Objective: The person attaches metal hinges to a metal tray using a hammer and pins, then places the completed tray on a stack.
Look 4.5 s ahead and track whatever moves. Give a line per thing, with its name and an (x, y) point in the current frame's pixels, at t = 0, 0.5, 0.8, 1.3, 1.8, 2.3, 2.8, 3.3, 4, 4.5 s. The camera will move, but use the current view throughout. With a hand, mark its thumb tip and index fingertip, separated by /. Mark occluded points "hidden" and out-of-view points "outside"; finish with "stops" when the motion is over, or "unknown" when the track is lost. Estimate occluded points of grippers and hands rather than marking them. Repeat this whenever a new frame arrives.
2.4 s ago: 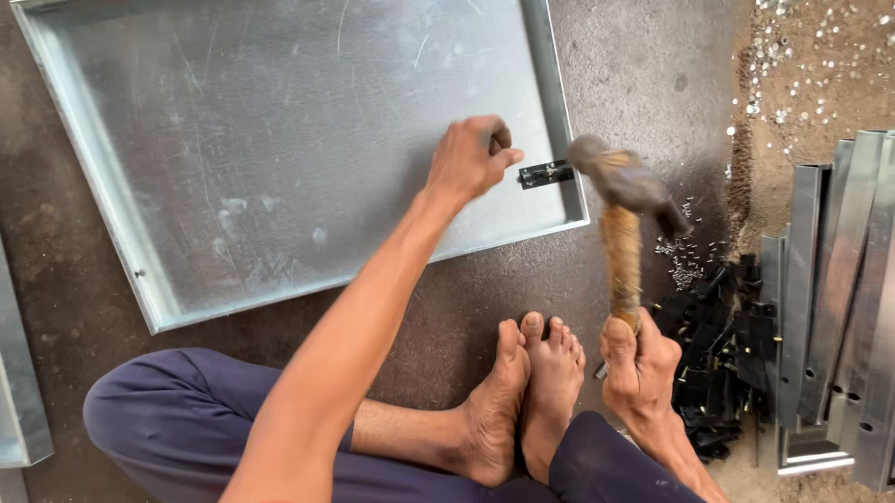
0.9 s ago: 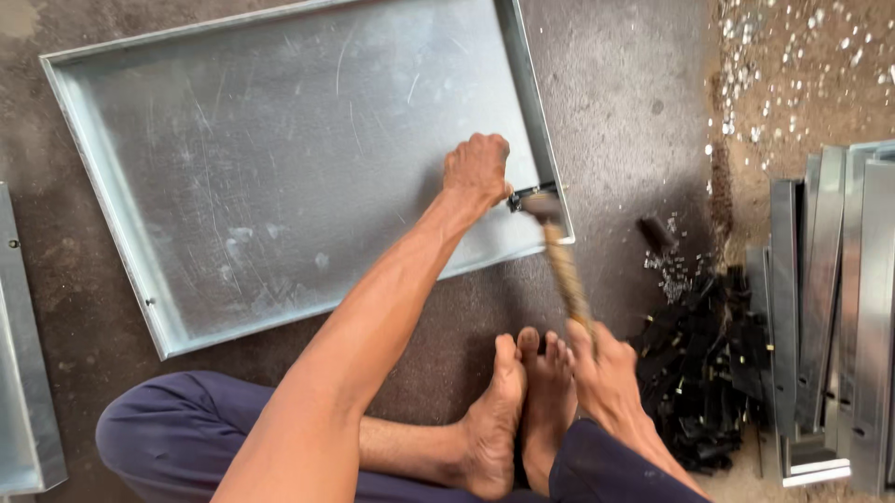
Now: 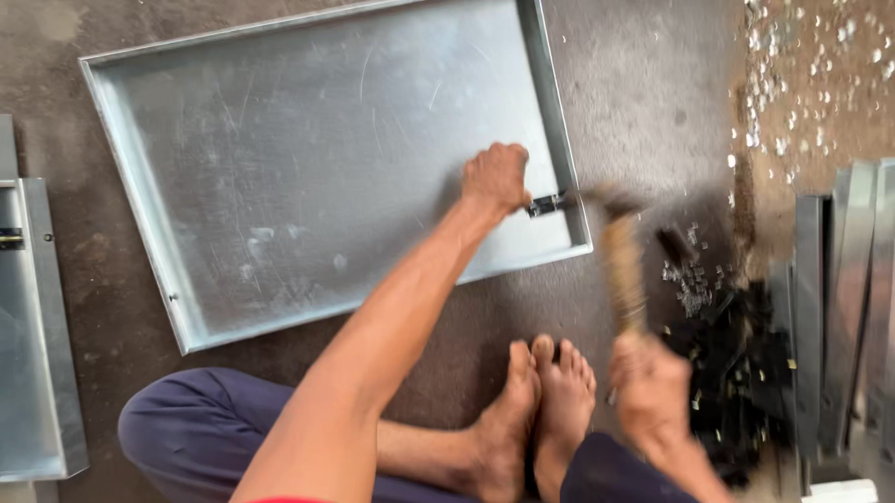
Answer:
galvanized metal tray: (340, 168) (340, 168) (331, 168) (290, 150) outside (357, 172) (304, 209) stops
wooden-handled ball-peen hammer: (624, 272) (600, 298) (627, 210) (603, 221) stops
black latch hinge with brass pin: (550, 204) (550, 204) (545, 198) (620, 76) (368, 83) (155, 89) (142, 135) (125, 129) stops
black latch hinge with brass pin: hidden hidden hidden hidden hidden hidden hidden (586, 312) (456, 139) (483, 138)
small grey metal tool: hidden hidden hidden (426, 143) (411, 231) (400, 298) (378, 326) (398, 249) (427, 140) (444, 137)
left hand: (516, 194)/(515, 171) (518, 204)/(503, 183) (530, 193)/(507, 175) (461, 159)/(442, 158) (49, 142)/outside (434, 292)/(412, 281) (407, 344)/(376, 333) (613, 318)/(607, 309) (456, 146)/(460, 118) (482, 137)/(478, 119)
right hand: (625, 338)/(617, 360) (610, 369)/(610, 361) (638, 266)/(658, 268) (519, 255)/(532, 226) (528, 197)/(573, 170) (466, 302)/(465, 283) (668, 308)/(678, 303) (639, 378)/(641, 373) (665, 273)/(669, 264) (660, 220)/(663, 217)

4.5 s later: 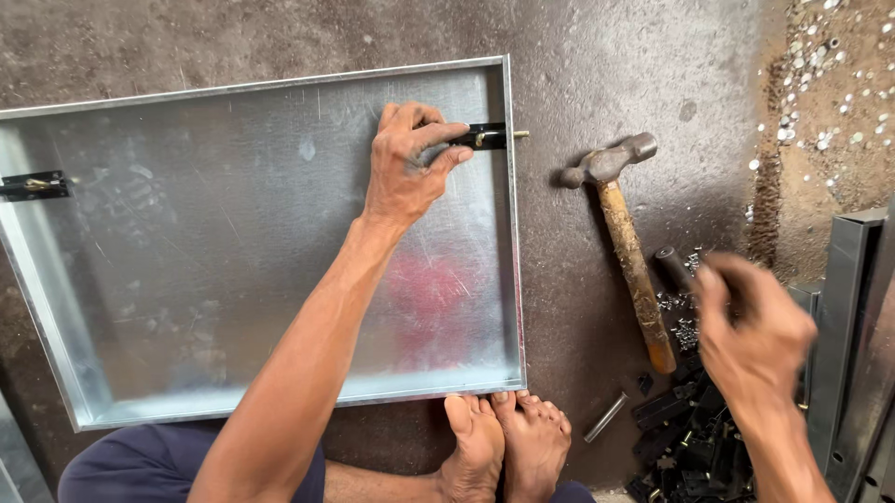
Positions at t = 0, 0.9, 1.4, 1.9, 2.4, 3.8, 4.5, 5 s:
galvanized metal tray: (273, 245) (285, 233) (289, 259) stops
wooden-handled ball-peen hammer: (631, 258) (631, 258) (631, 258) (637, 213) (607, 203) (748, 233) (712, 235) outside
black latch hinge with brass pin: (482, 137) (489, 109) (510, 120) (488, 146) (471, 144) (563, 159) stops
slim steel punch rod: (606, 416) (606, 416) (606, 416) (606, 416) (606, 416) (648, 291) (545, 71) (554, 86)
small grey metal tool: (424, 158) (444, 147) (463, 158) (460, 152) hidden hidden (501, 116) (506, 133)
left hand: (474, 154)/(467, 131) (485, 141)/(480, 119) (502, 146)/(493, 126) (505, 148)/(493, 137) (504, 143)/(489, 142) (645, 302)/(622, 288) (560, 78)/(564, 48) (547, 103)/(560, 69)
right hand: (708, 270)/(713, 262) (520, 145)/(538, 148) (620, 275)/(665, 246) (635, 294)/(633, 293) (596, 258)/(596, 276) (734, 304)/(705, 333) (710, 309)/(688, 339) outside/(807, 320)

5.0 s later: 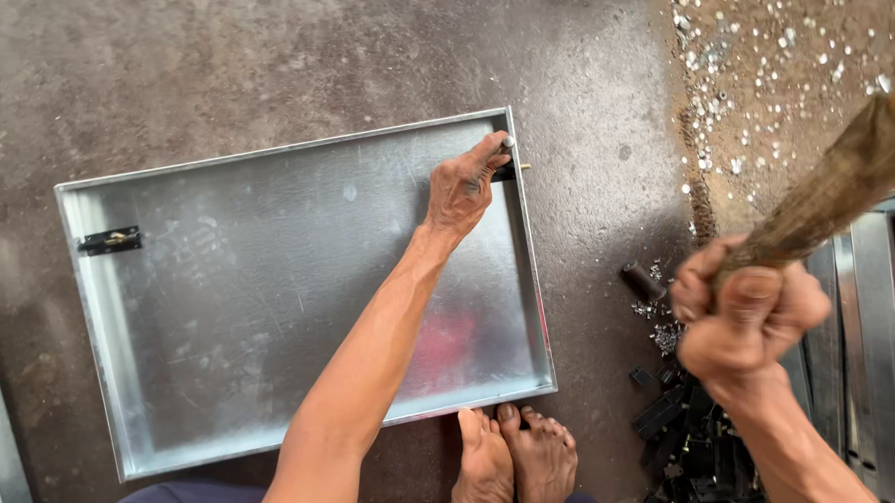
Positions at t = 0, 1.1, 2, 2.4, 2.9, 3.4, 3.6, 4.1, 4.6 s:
galvanized metal tray: (310, 291) (310, 291) (310, 291) (310, 291) (310, 291) (310, 291) (310, 291) (292, 305) (340, 316)
wooden-handled ball-peen hammer: (825, 196) (670, 242) (765, 223) (850, 206) (668, 183) (694, 218) stops
black latch hinge with brass pin: (112, 240) (112, 240) (112, 240) (112, 240) (112, 240) (112, 240) (112, 240) (51, 288) (107, 282)
black latch hinge with brass pin: (503, 170) (503, 170) (503, 170) (503, 170) (503, 170) (508, 165) (500, 170) (500, 152) (495, 183)
slim steel punch rod: (505, 147) hidden (669, 196) stops
short dark metal cylinder: (642, 282) hidden (511, 130) (513, 127) (682, 252) stops
small grey metal tool: (474, 184) hidden hidden hidden hidden (453, 174) (429, 266) (316, 459) (396, 446)
left hand: (503, 160)/(509, 135) (622, 277)/(638, 269) (503, 141)/(511, 123) (505, 138)/(510, 117) (506, 182)/(506, 157) (491, 172)/(484, 157) (449, 255)/(446, 254) (394, 452)/(371, 455) (440, 433)/(421, 441)
right hand: (755, 293)/(707, 287) (686, 288)/(685, 313) (602, 251)/(606, 281) (670, 236)/(650, 253) (686, 230)/(710, 240) (669, 307)/(674, 301) (682, 312)/(687, 309) (541, 269)/(538, 258) (633, 219)/(643, 208)

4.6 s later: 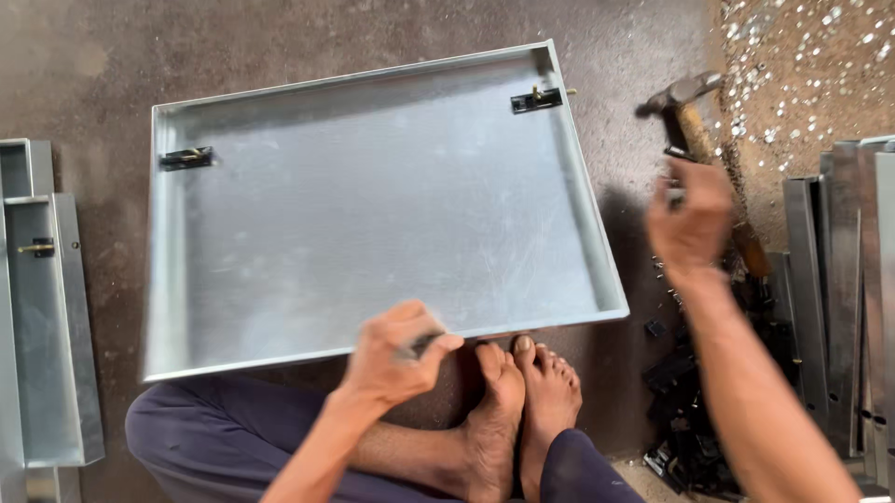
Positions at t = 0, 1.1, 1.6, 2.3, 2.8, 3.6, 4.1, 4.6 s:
galvanized metal tray: (380, 217) (369, 212) (365, 201) (366, 193) (363, 193) (366, 199) (375, 199) (354, 199)
wooden-handled ball-peen hammer: (710, 165) (590, 195) (612, 187) (602, 170) (584, 182) (735, 115) (794, 197) (654, 129)
black latch hinge with brass pin: (186, 159) (208, 146) (208, 146) (208, 146) (208, 146) (208, 146) (208, 146) (186, 134)
left hand: (459, 337)/(440, 345) (531, 121)/(505, 59) (527, 118)/(498, 76) (529, 110)/(493, 67) (528, 113)/(497, 67) (526, 118)/(507, 33) (532, 109)/(508, 30) (543, 97)/(515, 62)
right hand: (659, 181)/(671, 170) (600, 247)/(596, 270) (615, 244)/(611, 283) (604, 233)/(601, 271) (595, 236)/(595, 269) (636, 227)/(626, 252) (606, 230)/(606, 258) (657, 162)/(680, 186)

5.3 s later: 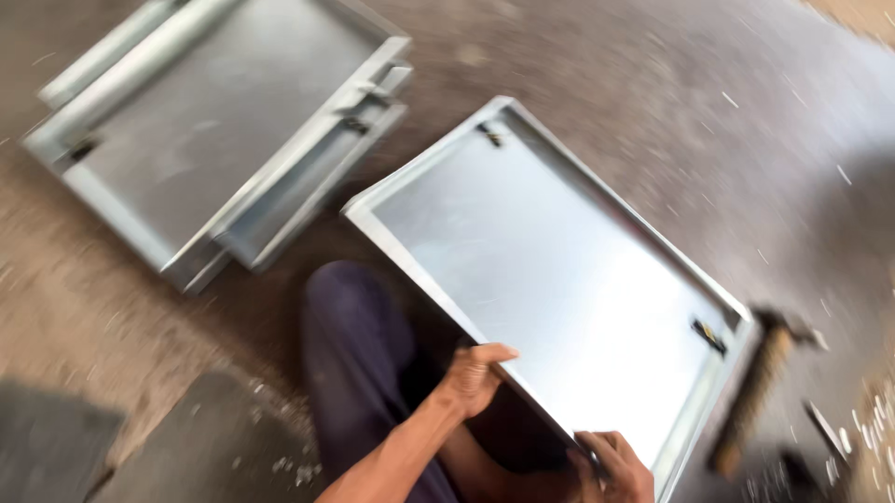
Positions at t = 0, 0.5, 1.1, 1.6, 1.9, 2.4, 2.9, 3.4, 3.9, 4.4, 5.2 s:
galvanized metal tray: (552, 286) (309, 91) (218, 126) (390, 137) (390, 137) (390, 137) (390, 137) (390, 137) hidden hidden hidden
galvanized metal tray: hidden hidden hidden hidden outside outside outside (635, 291) (643, 288) (665, 277) (665, 277)
black latch hinge with brass pin: (709, 337) (475, 133) (370, 121) (381, 75) (381, 75) (381, 75) (381, 75) (381, 75) hidden hidden hidden
small grey metal tool: hidden hidden hidden hidden hidden hidden hidden hidden (612, 436) outside hidden
left hand: (517, 348)/(516, 342) (250, 128)/(253, 122) (341, 177)/(325, 168) (466, 196)/(463, 193) outside/(789, 501) outside (695, 245)/(707, 165) (506, 174)/(511, 142) (645, 447)/(623, 438) outside outside
right hand: (576, 454)/(581, 435) (494, 311)/(481, 298) (518, 357)/(509, 347) (786, 428)/(796, 416) outside outside outside (633, 468)/(635, 444) outside outside outside

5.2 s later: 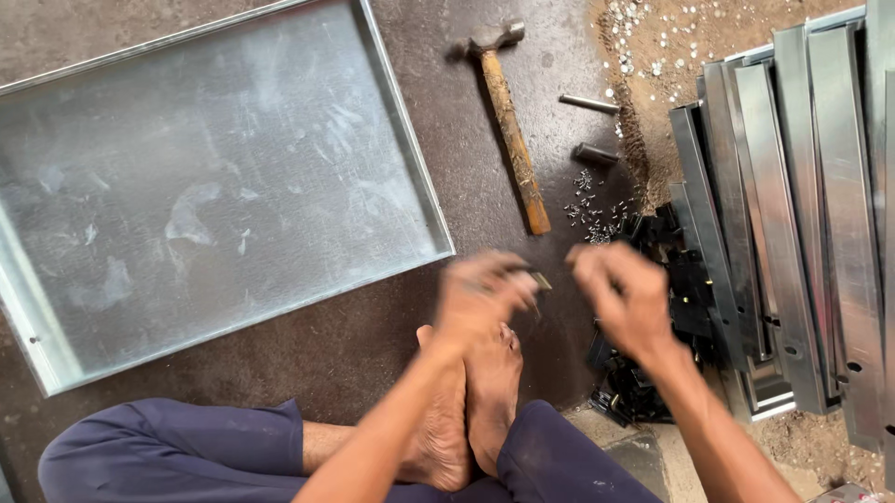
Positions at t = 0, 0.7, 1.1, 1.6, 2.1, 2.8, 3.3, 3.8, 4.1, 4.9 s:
galvanized metal tray: (210, 189) (210, 189) (210, 189) (210, 189) (210, 189) (232, 197) (240, 198) stops
wooden-handled ball-peen hammer: (513, 133) (513, 133) (513, 133) (513, 133) (513, 133) (513, 133) (511, 122) (506, 258) (489, 248) (500, 158)
black latch hinge with brass pin: (533, 281) (361, 248) (419, 227) (426, 223) (428, 225) (446, 215) (443, 208) (451, 216) stops
small grey metal tool: hidden hidden hidden (395, 237) (392, 243) (410, 231) (411, 229) (423, 225) stops
left hand: (528, 284)/(527, 259) (355, 250)/(347, 229) (411, 232)/(406, 213) (418, 226)/(418, 219) (424, 235)/(416, 217) (442, 225)/(433, 212) (449, 225)/(430, 215) stops
right hand: (584, 268)/(582, 265) (611, 215)/(618, 210) (501, 225)/(500, 217) (466, 243)/(463, 234) (467, 212)/(464, 193) (463, 225)/(476, 225) (519, 163)/(546, 144) (527, 300)/(530, 314) (513, 292)/(527, 305) (468, 234)/(488, 229)

